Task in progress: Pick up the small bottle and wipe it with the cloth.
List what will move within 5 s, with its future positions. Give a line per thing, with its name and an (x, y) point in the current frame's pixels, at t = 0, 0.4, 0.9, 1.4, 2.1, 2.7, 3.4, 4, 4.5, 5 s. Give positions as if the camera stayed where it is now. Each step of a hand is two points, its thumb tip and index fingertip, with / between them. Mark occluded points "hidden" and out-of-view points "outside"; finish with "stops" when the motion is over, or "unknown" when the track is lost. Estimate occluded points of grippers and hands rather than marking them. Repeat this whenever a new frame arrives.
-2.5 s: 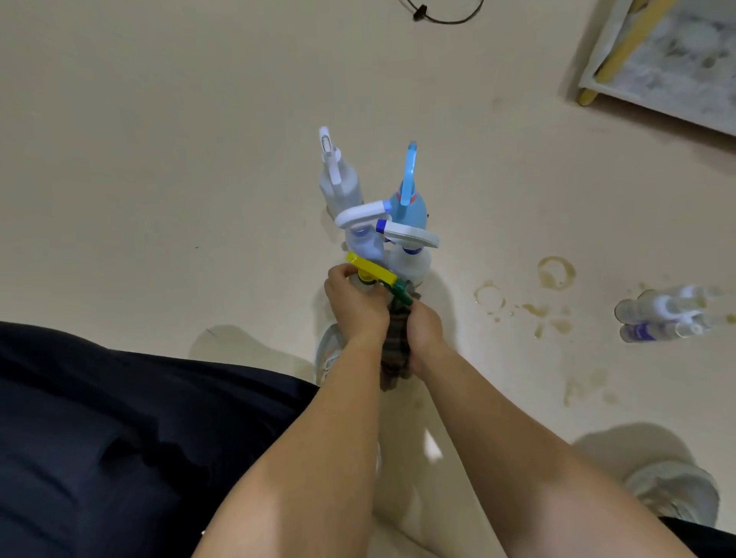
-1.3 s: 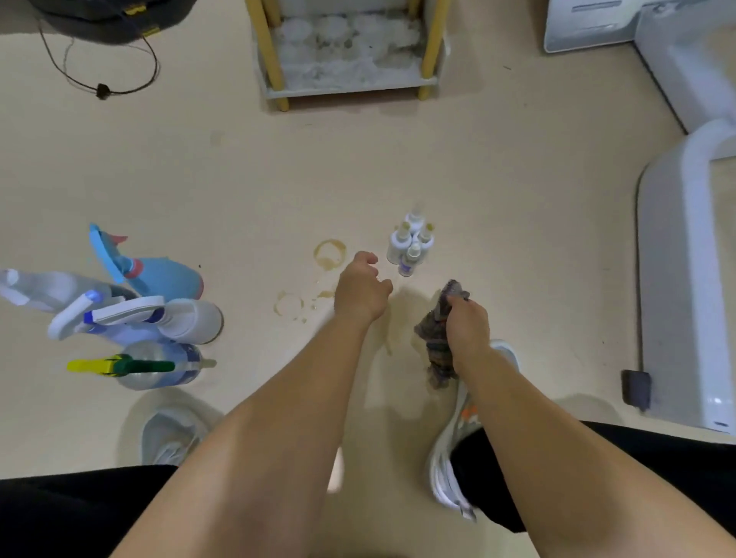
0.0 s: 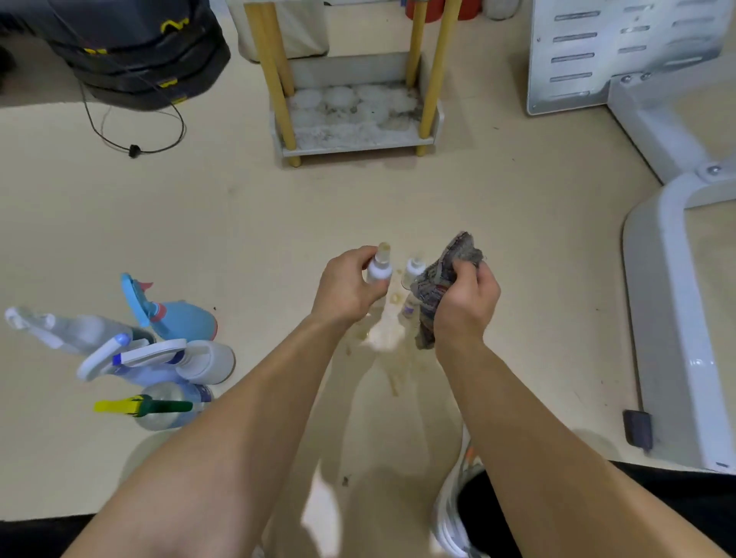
striped knitted cloth: (440, 282) (313, 81) (205, 64) (171, 23) (230, 33) outside outside (261, 114) (225, 15) outside
small white spray bottle: (378, 269) (338, 187) (236, 154) (217, 160) (261, 123) (236, 127) (225, 101) (260, 80) (258, 90) (233, 162)
left hand: (385, 276)/(386, 270) (360, 198)/(364, 168) (210, 140)/(211, 45) (211, 147)/(193, 71) (238, 112)/(231, 105) (173, 7)/outside outside outside outside outside
right hand: (457, 265)/(457, 280) (317, 116)/(310, 151) (236, 51)/outside (213, 52)/outside outside/(214, 36) outside outside outside outside outside

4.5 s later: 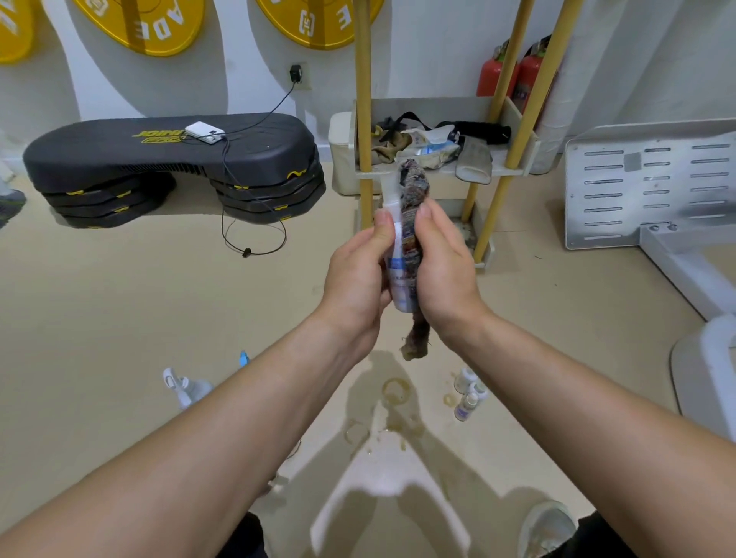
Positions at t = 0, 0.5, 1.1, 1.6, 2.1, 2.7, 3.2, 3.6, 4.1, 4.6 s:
striped knitted cloth: (412, 247) (380, 223) (387, 245) (395, 268) (434, 263) (393, 254) (407, 279) (402, 304) (414, 305) (410, 247)
small white spray bottle: (398, 260) (379, 301) (380, 281) (382, 259) (416, 263) (376, 251) (379, 233) (387, 229) (380, 234) (387, 249)
left hand: (384, 211)/(415, 226) (354, 186)/(411, 203) (379, 186)/(417, 208) (379, 213)/(371, 230) (424, 246)/(426, 233) (375, 223)/(395, 228) (362, 209)/(372, 215) (402, 229)/(375, 209) (393, 231)/(370, 214) (389, 239)/(378, 234)
right hand: (412, 203)/(389, 221) (375, 229)/(362, 233) (389, 215)/(364, 197) (395, 226)/(372, 232) (443, 189)/(412, 205) (386, 220)/(365, 223) (431, 213)/(409, 214) (418, 243)/(392, 250) (422, 245)/(411, 257) (409, 220)/(385, 230)

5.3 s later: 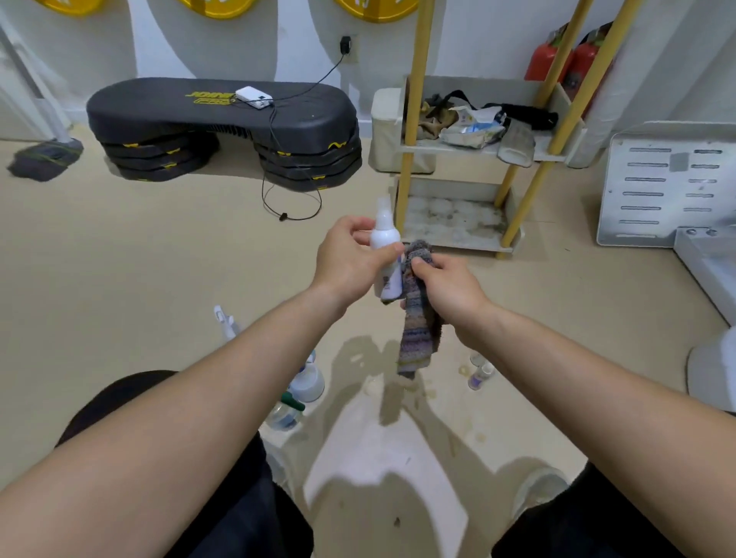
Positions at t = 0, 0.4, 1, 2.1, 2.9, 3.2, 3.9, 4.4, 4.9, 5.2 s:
striped knitted cloth: (419, 308) (375, 396) (345, 401) (453, 437) (504, 417) (503, 412) (475, 288) (454, 258) (441, 215) (448, 217)
small white spray bottle: (388, 255) (351, 361) (327, 409) (322, 417) stops
small clear spray bottle with purple label: (480, 376) (480, 376) (480, 376) (480, 376) (482, 371) (480, 367) (451, 296) (429, 283) (417, 220) (412, 218)
left hand: (404, 244)/(378, 229) (364, 361)/(348, 347) (333, 408)/(328, 399) (434, 408)/(428, 405) (487, 377)/(483, 363) (491, 374)/(483, 364) (461, 291)/(474, 282) (441, 266)/(438, 268) (426, 229)/(439, 208) (424, 225)/(426, 207)
right hand: (414, 259)/(402, 276) (375, 361)/(365, 368) (345, 397)/(334, 399) (460, 406)/(452, 416) (522, 398)/(509, 399) (519, 393)/(505, 394) (488, 247)/(463, 266) (449, 202)/(428, 223) (449, 175)/(420, 179) (448, 176)/(421, 168)

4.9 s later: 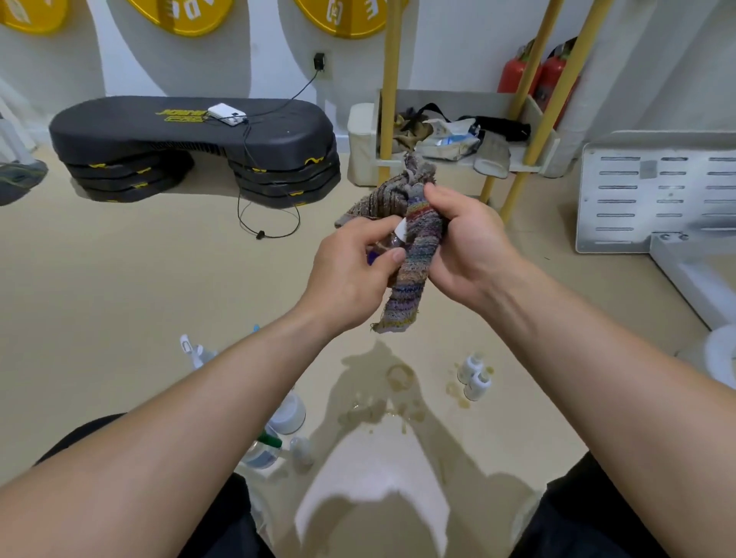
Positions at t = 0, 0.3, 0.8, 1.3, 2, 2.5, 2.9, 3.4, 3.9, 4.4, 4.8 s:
striped knitted cloth: (414, 236) (421, 238) (410, 247) (412, 267) (416, 253) (403, 252) (408, 249) (417, 266) (415, 266) (415, 270) (408, 261)
small clear spray bottle with purple label: (389, 242) (382, 241) (368, 238) (382, 246) (397, 248) (398, 212) (404, 209) (412, 220) (410, 219) (411, 219) (385, 213)
left hand: (398, 252)/(411, 228) (395, 248)/(396, 229) (389, 241)/(390, 219) (399, 249)/(392, 226) (395, 233)/(400, 235) (407, 229)/(403, 221) (400, 227)/(408, 214) (422, 242)/(416, 229) (419, 240)/(412, 228) (419, 242)/(416, 224) (394, 230)/(411, 220)
right hand: (419, 194)/(390, 199) (418, 196)/(390, 188) (392, 214)/(394, 214) (404, 197)/(404, 214) (415, 194)/(393, 207) (414, 193)/(398, 189) (425, 194)/(400, 194) (433, 186)/(397, 212) (431, 196)/(392, 218) (432, 193)/(392, 216) (411, 196)/(381, 222)

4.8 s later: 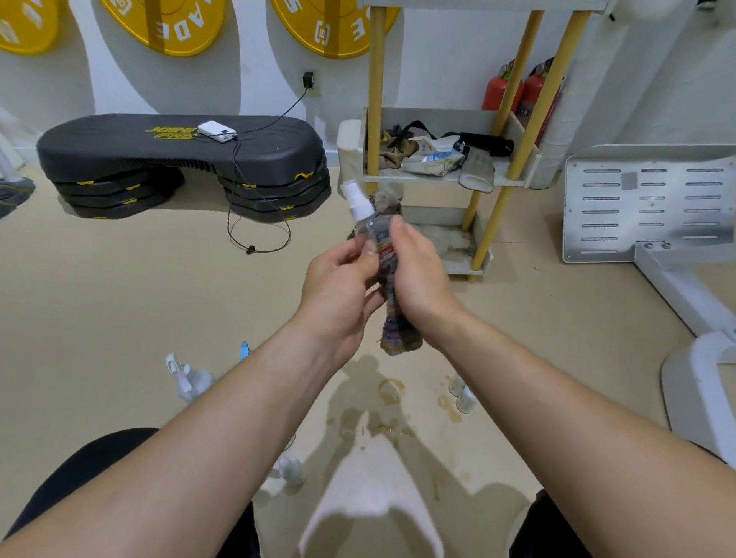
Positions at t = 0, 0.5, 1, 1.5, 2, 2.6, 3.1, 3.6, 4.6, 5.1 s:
striped knitted cloth: (391, 278) (364, 299) (389, 299) (372, 271) (420, 331) (363, 381) (336, 390) (335, 397) (462, 464) (498, 424)
small clear spray bottle with purple label: (368, 230) (333, 219) (353, 232) (330, 225) (368, 239) (283, 314) (297, 350) (296, 376) (299, 383) (299, 383)
left hand: (376, 247)/(393, 237) (352, 224)/(346, 218) (377, 242)/(366, 229) (356, 229)/(358, 230) (379, 253)/(379, 235) (293, 311)/(287, 306) (311, 353)/(312, 360) (297, 381)/(290, 371) (430, 411)/(434, 421) (484, 398)/(466, 388)
right hand: (392, 215)/(363, 240) (371, 240)/(358, 271) (396, 252)/(379, 259) (379, 245)/(371, 260) (398, 258)/(389, 284) (337, 318)/(338, 336) (329, 358)/(322, 368) (331, 375)/(324, 378) (473, 432)/(463, 428) (510, 404)/(499, 405)

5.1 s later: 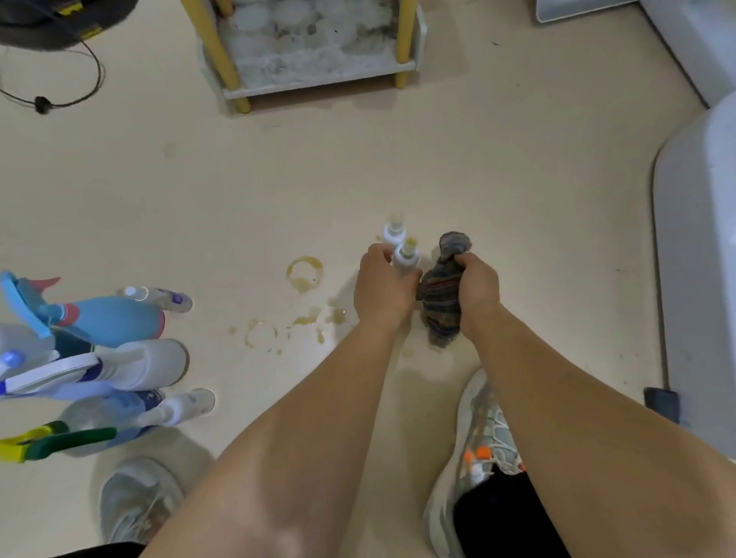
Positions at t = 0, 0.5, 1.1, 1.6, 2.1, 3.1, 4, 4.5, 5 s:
striped knitted cloth: (442, 291) (422, 294) (328, 272) hidden outside outside hidden hidden hidden
small white spray bottle: (405, 260) (403, 261) (300, 244) (7, 157) outside outside hidden outside hidden
left hand: (420, 262)/(396, 252) (409, 264)/(394, 266) (301, 262)/(299, 246) outside outside unknown
right hand: (457, 262)/(442, 266) (430, 259)/(411, 266) (312, 181)/(304, 226) unknown

